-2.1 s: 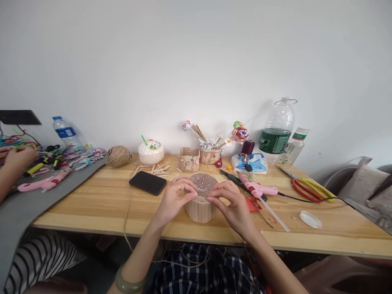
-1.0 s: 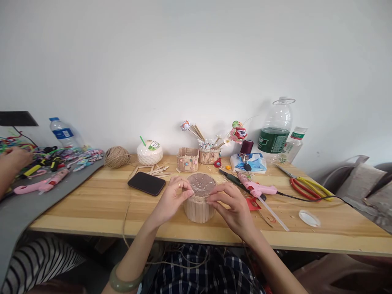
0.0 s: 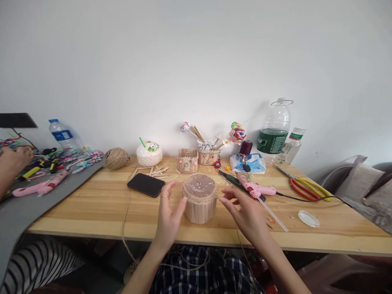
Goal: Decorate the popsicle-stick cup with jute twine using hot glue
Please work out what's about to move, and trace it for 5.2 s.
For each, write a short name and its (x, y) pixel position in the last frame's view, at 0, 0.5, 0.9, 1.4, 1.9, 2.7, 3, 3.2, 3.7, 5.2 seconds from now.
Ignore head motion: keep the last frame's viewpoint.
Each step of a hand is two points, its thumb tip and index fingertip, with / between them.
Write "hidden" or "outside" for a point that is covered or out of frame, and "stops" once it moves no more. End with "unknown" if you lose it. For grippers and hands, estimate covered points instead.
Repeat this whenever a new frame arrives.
popsicle-stick cup: (200, 199) (198, 196) (199, 196) (198, 195) (207, 196) (212, 196) (212, 197) (212, 197) (211, 198) (210, 200)
pink hot glue gun: (254, 189) (254, 189) (253, 188) (269, 188) (288, 219) (272, 222) (271, 222) (270, 223) (270, 222) (271, 215)
jute twine strand: (201, 200) (222, 205) stops
left hand: (183, 196)/(176, 182) (205, 198)/(186, 177) (205, 199)/(186, 176) (206, 199)/(180, 175) (218, 202)/(191, 176) (225, 207)/(195, 177) (225, 207)/(195, 177) (224, 206)/(195, 178) (220, 206)/(194, 179) (216, 206)/(192, 179)
right hand: (222, 197)/(222, 195) (247, 191)/(241, 190) (262, 193)/(257, 188) (271, 190)/(271, 181) (263, 222)/(259, 210) (258, 232)/(259, 223) (257, 233)/(258, 223) (257, 234)/(259, 223) (256, 230)/(260, 222) (258, 221)/(259, 217)

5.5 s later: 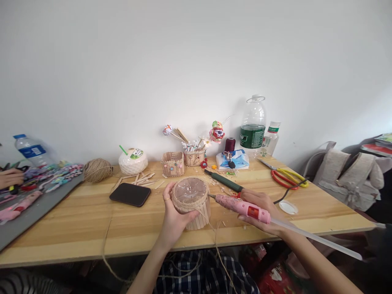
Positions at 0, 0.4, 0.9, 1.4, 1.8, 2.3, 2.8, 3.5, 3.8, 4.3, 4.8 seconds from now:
popsicle-stick cup: (192, 203) (192, 204) (187, 203) (182, 201) (182, 201) (181, 201) (182, 201) (182, 201) (182, 200) (183, 200) (181, 204)
pink hot glue gun: (245, 209) (245, 207) (253, 181) (255, 191) stops
jute twine strand: (193, 208) (193, 208) (193, 208) (193, 208) (193, 208) (180, 207) (183, 204) (187, 201) (188, 200) stops
left hand: (198, 207)/(175, 183) (197, 208)/(175, 184) (192, 211)/(171, 183) (186, 208)/(169, 181) (186, 207)/(171, 181) (186, 208)/(174, 185) (186, 209)/(174, 186) (184, 208)/(173, 185) (181, 201)/(174, 185) (185, 201)/(175, 184) (182, 200)/(184, 197)
right hand: (236, 214)/(242, 211) (237, 212)/(240, 209) (255, 184)/(256, 181) (266, 190)/(261, 181) (201, 227)/(200, 216) (201, 206)/(207, 218) (202, 198)/(207, 204) (201, 191)/(204, 195) (199, 191)/(202, 194) (198, 191)/(203, 196) (197, 196)/(202, 200)

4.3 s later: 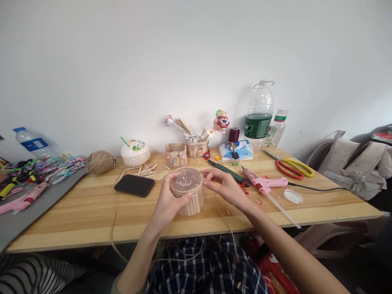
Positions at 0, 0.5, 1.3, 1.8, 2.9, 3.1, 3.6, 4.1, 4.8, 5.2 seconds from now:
jute twine strand: (197, 189) (196, 192) (192, 190) (190, 188) (189, 188) stops
left hand: (189, 192)/(179, 176) (187, 191)/(189, 188) (182, 194)/(181, 190) (180, 195)/(180, 191) (184, 194)/(181, 172) (180, 192)/(172, 167) (176, 211)/(171, 169) (186, 208)/(179, 170) (183, 202)/(178, 170) (178, 195)/(179, 170)
right hand: (203, 182)/(208, 187) (202, 187)/(206, 190) (200, 191)/(201, 194) (199, 185)/(200, 188) (194, 183)/(194, 179) (195, 190)/(197, 175) (192, 209)/(193, 177) (192, 210)/(193, 180) (191, 192)/(194, 195) (190, 187)/(193, 192)

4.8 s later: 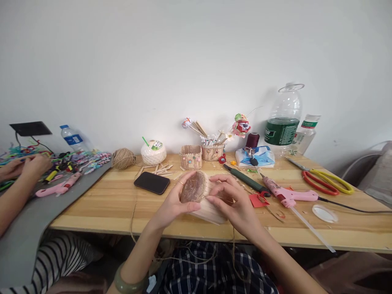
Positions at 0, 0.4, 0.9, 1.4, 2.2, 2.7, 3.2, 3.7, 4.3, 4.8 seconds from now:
popsicle-stick cup: (203, 197) (203, 197) (203, 196) (203, 195) (209, 200) (210, 199) (210, 197) (209, 197) (206, 205) (203, 203)
jute twine strand: (205, 191) (204, 191) (204, 189) (205, 187) (214, 201) (213, 201) (211, 199) (210, 200) (210, 183) (207, 181)
left hand: (200, 205)/(196, 172) (196, 196)/(196, 172) (200, 199)/(197, 171) (202, 190)/(199, 171) (199, 193)/(196, 178) (209, 204)/(200, 174) (205, 203)/(201, 175) (213, 216)/(197, 171) (210, 202)/(198, 172) (206, 198)/(193, 175)
right hand: (209, 196)/(212, 199) (209, 190)/(211, 196) (209, 189)/(211, 195) (211, 188)/(214, 193) (232, 184)/(230, 182) (219, 197)/(219, 180) (221, 195)/(220, 177) (216, 207)/(213, 198) (229, 196)/(218, 189) (216, 192)/(211, 185)

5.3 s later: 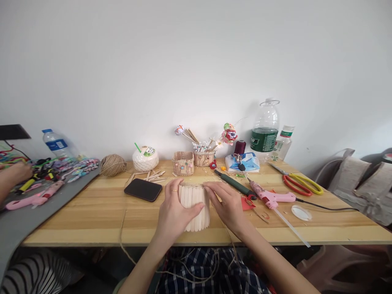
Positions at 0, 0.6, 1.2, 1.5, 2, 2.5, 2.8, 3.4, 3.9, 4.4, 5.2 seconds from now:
popsicle-stick cup: (194, 207) (192, 209) (189, 210) (189, 211) (189, 208) (189, 209) (191, 209) (188, 208) (185, 208) (193, 213) (193, 212)
jute twine strand: (198, 185) (196, 187) (192, 188) (193, 190) (190, 187) (190, 188) (193, 189) (190, 186) (189, 186) (196, 190) (198, 196)
left hand: (196, 201)/(184, 180) (196, 205)/(181, 183) (191, 204)/(176, 184) (191, 206)/(177, 185) (190, 204)/(176, 184) (191, 203)/(176, 185) (193, 204)/(179, 186) (190, 201)/(174, 184) (186, 203)/(170, 186) (190, 210)/(178, 187) (197, 214)/(179, 187)
right hand: (211, 188)/(204, 187) (206, 194)/(200, 192) (205, 193)/(197, 190) (205, 195)/(197, 192) (200, 191)/(195, 190) (200, 194)/(195, 189) (202, 194)/(198, 192) (198, 187)/(195, 189) (207, 179)/(202, 180) (230, 191)/(222, 190) (214, 201)/(206, 200)

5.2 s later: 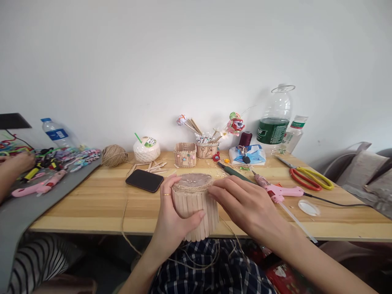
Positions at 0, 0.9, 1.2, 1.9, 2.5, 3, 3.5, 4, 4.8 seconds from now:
popsicle-stick cup: (195, 206) (196, 208) (194, 203) (192, 201) (189, 199) (193, 203) (190, 204) (189, 200) (188, 198)
jute twine strand: (201, 189) (196, 184) (197, 183) (193, 180) stops
left hand: (199, 207)/(180, 179) (199, 203)/(178, 181) (201, 202)/(178, 180) (196, 198)/(174, 178) (199, 200)/(171, 181) (195, 201)/(174, 180) (194, 200)/(173, 181) (198, 197)/(174, 180) (194, 197)/(173, 180)
right hand: (219, 196)/(209, 194) (213, 194)/(201, 184) (212, 189)/(203, 180) (209, 186)/(201, 182) (204, 181)/(197, 181) (207, 184)/(201, 177) (211, 188)/(201, 179) (206, 183)/(198, 175) (204, 181)/(200, 183)

